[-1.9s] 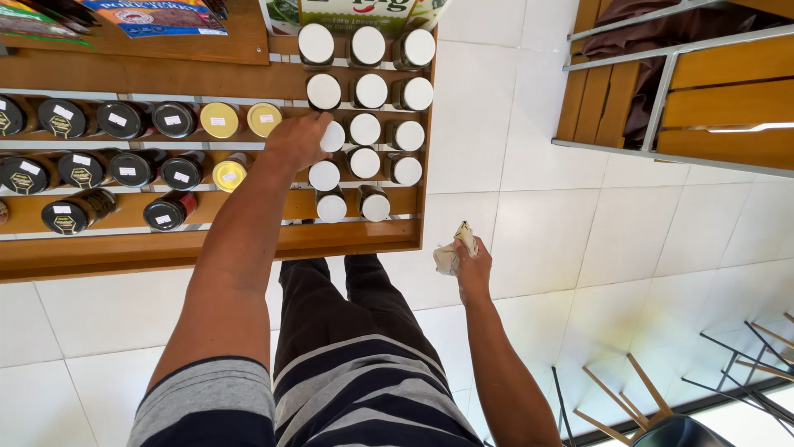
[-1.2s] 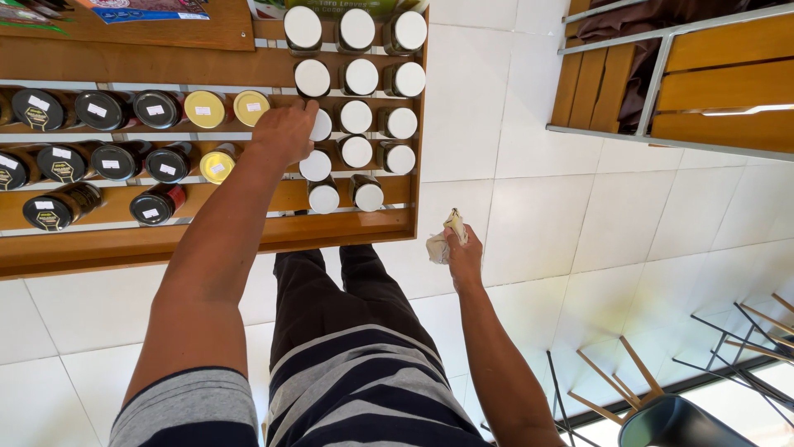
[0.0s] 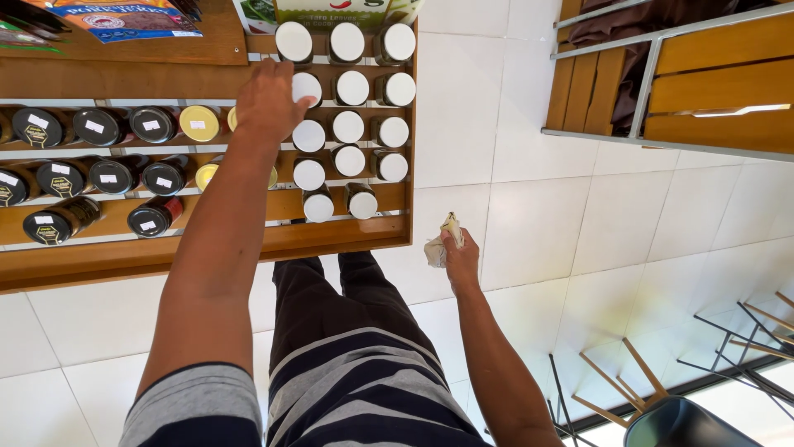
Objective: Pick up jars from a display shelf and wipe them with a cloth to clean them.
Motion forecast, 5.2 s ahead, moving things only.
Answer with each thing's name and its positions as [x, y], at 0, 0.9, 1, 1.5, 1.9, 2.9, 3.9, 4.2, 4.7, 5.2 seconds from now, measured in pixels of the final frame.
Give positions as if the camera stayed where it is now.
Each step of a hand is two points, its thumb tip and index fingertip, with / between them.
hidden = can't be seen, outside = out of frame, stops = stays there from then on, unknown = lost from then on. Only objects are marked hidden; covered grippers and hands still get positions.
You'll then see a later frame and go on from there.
pale yellow cloth: [443, 242] [443, 242] [441, 240] [431, 239] [430, 238] [432, 285] [410, 196] [407, 191] hidden hidden
left hand: [311, 102]/[286, 73] [306, 100]/[279, 59] [296, 110]/[279, 87] [325, 150]/[304, 126] [324, 151]/[303, 129] [307, 120]/[313, 97] [307, 184]/[306, 173] [311, 198]/[307, 191] [293, 221]/[288, 213] [294, 229]/[289, 222]
right hand: [443, 231]/[442, 232] [443, 232]/[441, 232] [441, 231]/[439, 231] [430, 230]/[429, 233] [430, 230]/[429, 231] [432, 274]/[428, 276] [410, 183]/[411, 188] [405, 169]/[417, 142] [387, 163]/[402, 133] [380, 161]/[398, 132]

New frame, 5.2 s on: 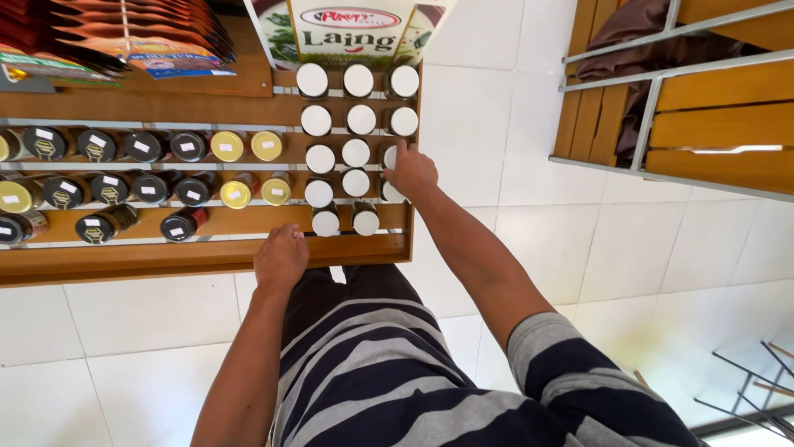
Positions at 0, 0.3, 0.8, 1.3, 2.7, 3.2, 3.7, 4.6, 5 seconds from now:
pale yellow cloth: hidden hidden hidden [453, 300] [323, 325] [336, 354] [490, 244] [490, 310] [496, 188]
white-lidded Laing jar: [392, 156] [396, 158] [418, 172] [397, 244] [399, 133] [391, 245] [400, 245] [416, 235] [455, 256]
left hand: [300, 234]/[296, 229] [303, 238]/[294, 230] [335, 225]/[326, 209] [387, 239]/[394, 210] [333, 132]/[434, 139] [376, 213]/[408, 192] [347, 238]/[418, 221] [439, 306]/[415, 185] [475, 349]/[437, 234]
right hand: [385, 174]/[403, 148] [392, 175]/[408, 149] [421, 192]/[436, 153] [406, 286]/[410, 230] [337, 341]/[332, 306] [377, 341]/[366, 302] [634, 300]/[556, 222] [498, 368]/[539, 293] [528, 235]/[457, 193]

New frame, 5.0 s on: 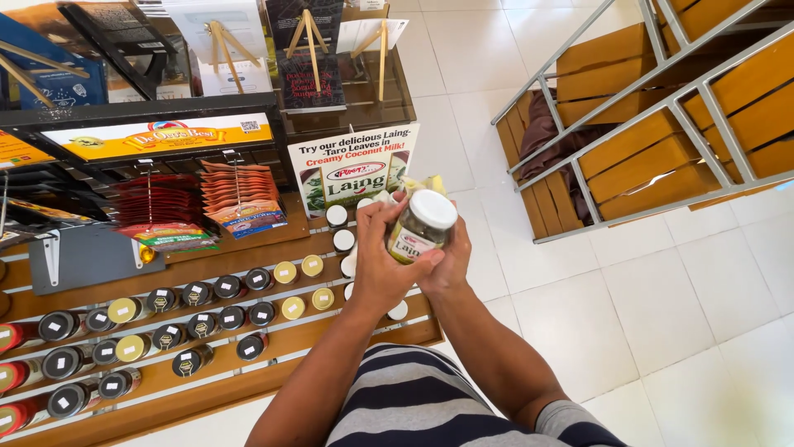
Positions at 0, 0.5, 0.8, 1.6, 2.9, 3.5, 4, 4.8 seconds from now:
pale yellow cloth: [424, 186] [442, 184] [427, 181] [458, 207] [444, 211] [410, 247] [436, 249] [443, 245]
white-lidded Laing jar: [421, 227] [418, 232] [393, 229] [421, 229] [409, 216] [391, 207] [395, 204] [432, 212]
left hand: [441, 260]/[402, 205] [429, 257]/[411, 209] [374, 245]/[391, 200] [405, 237]/[399, 199] [392, 226]/[396, 188] [408, 238]/[377, 184] [411, 217]/[387, 178] [446, 229]/[433, 186]
right hand: [450, 205]/[408, 192] [464, 210]/[437, 183] [434, 197]/[417, 180] [463, 230]/[444, 214] [448, 231]/[450, 196] [425, 214]/[404, 199] [451, 229]/[434, 219] [439, 237]/[429, 197]

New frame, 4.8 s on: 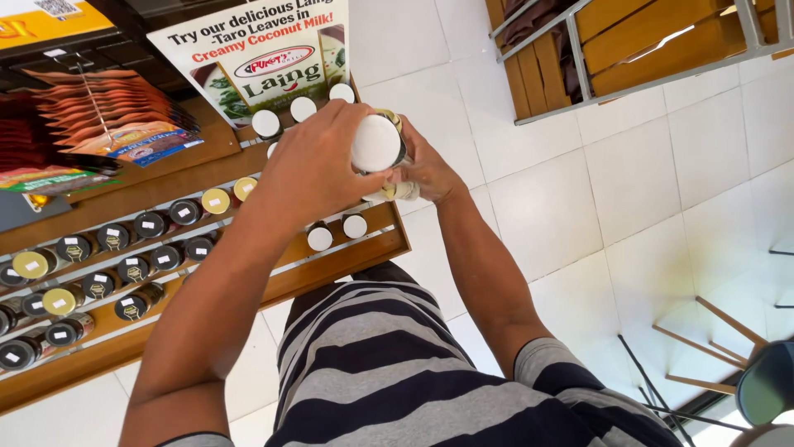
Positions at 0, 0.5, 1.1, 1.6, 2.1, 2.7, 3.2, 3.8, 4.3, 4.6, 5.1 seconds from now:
pale yellow cloth: [397, 184] [411, 190] [392, 209] [383, 207] [379, 209] [378, 210] [380, 214] [379, 213] [379, 213] [379, 212] [383, 219]
white-lidded Laing jar: [376, 147] [353, 154] [360, 155] [367, 166] [368, 168] [366, 165] [366, 166] [363, 163] [363, 163] [364, 163] [358, 155]
left hand: [391, 177]/[369, 113] [354, 170]/[347, 134] [359, 166]/[350, 137] [362, 176]/[356, 149] [363, 177]/[356, 153] [362, 173]/[358, 148] [365, 171]/[358, 143] [367, 171]/[353, 149] [365, 172]/[353, 152] [366, 171]/[353, 152] [318, 165]/[307, 150]
right hand: [389, 178]/[377, 116] [411, 178]/[400, 174] [385, 188]/[387, 202] [377, 191]/[380, 198] [374, 193]/[377, 201] [373, 194]/[376, 202] [374, 198]/[376, 206] [376, 197]/[379, 204] [375, 197]/[377, 205] [375, 195]/[377, 204] [378, 201]/[382, 206]

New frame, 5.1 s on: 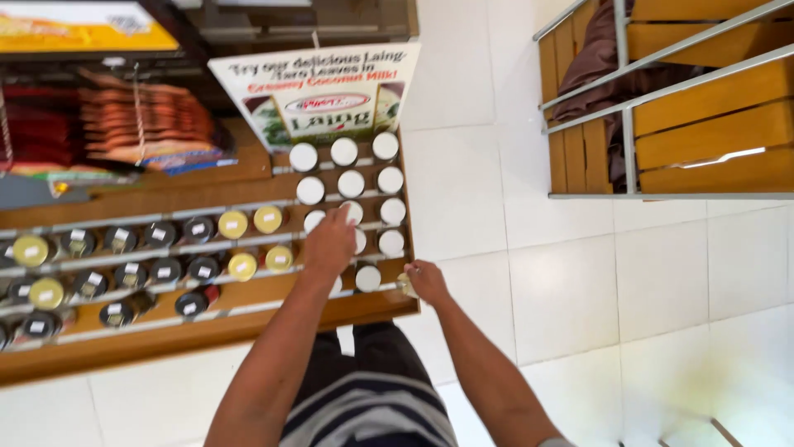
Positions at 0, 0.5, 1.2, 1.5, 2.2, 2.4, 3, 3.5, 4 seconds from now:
pale yellow cloth: [407, 284] [429, 334] [414, 336] [411, 334] [404, 328] [395, 324] [344, 394] [344, 414] [405, 336]
white-lidded Laing jar: [325, 261] [325, 261] [317, 249] [318, 248] [314, 257] [308, 267] [327, 356] [331, 362] [267, 369]
left hand: [357, 227]/[350, 209] [295, 294]/[289, 278] [320, 259]/[313, 242] [320, 258]/[315, 241] [327, 271]/[308, 251] [319, 280]/[298, 254] [328, 381]/[307, 324] [311, 390]/[338, 328] [182, 349]/[275, 305]
right hand: [406, 266]/[409, 270] [415, 314]/[423, 318] [405, 315]/[412, 319] [401, 312]/[407, 317] [396, 307]/[401, 307] [394, 309]/[397, 307] [368, 378]/[322, 315] [377, 371]/[326, 336] [439, 337]/[430, 297]

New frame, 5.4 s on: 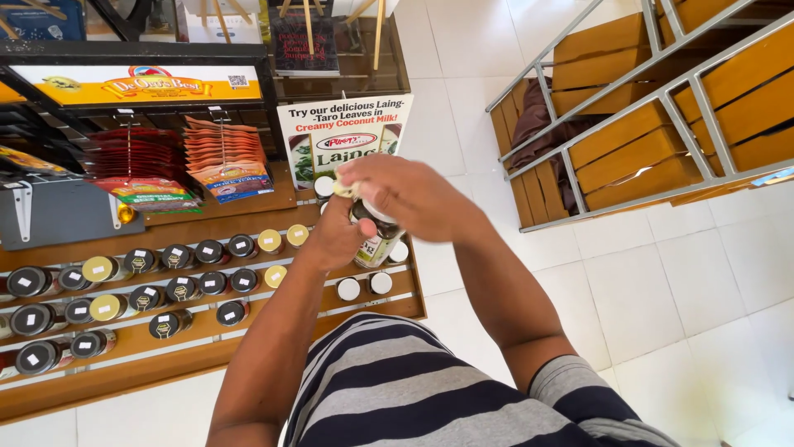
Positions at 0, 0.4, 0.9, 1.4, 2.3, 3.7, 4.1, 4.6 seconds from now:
pale yellow cloth: [346, 189] [423, 170] [400, 213] [418, 160] hidden [413, 170] [402, 149] [386, 222]
white-lidded Laing jar: [376, 233] [357, 200] [373, 186] [392, 178] [391, 173] [382, 179] [368, 177] [370, 171]
left hand: [361, 229]/[380, 184] [323, 195]/[370, 176] [386, 204]/[367, 147] [425, 195]/[368, 147] [434, 210]/[368, 144] [413, 182]/[359, 136] [375, 176]/[361, 148] [394, 184]/[358, 140]
right hand: [365, 184]/[345, 179] [472, 144]/[461, 134] [414, 174]/[397, 163] [440, 183]/[421, 167] [428, 168]/[401, 151] [440, 173]/[419, 162] [409, 193]/[401, 156] [408, 170]/[375, 162]

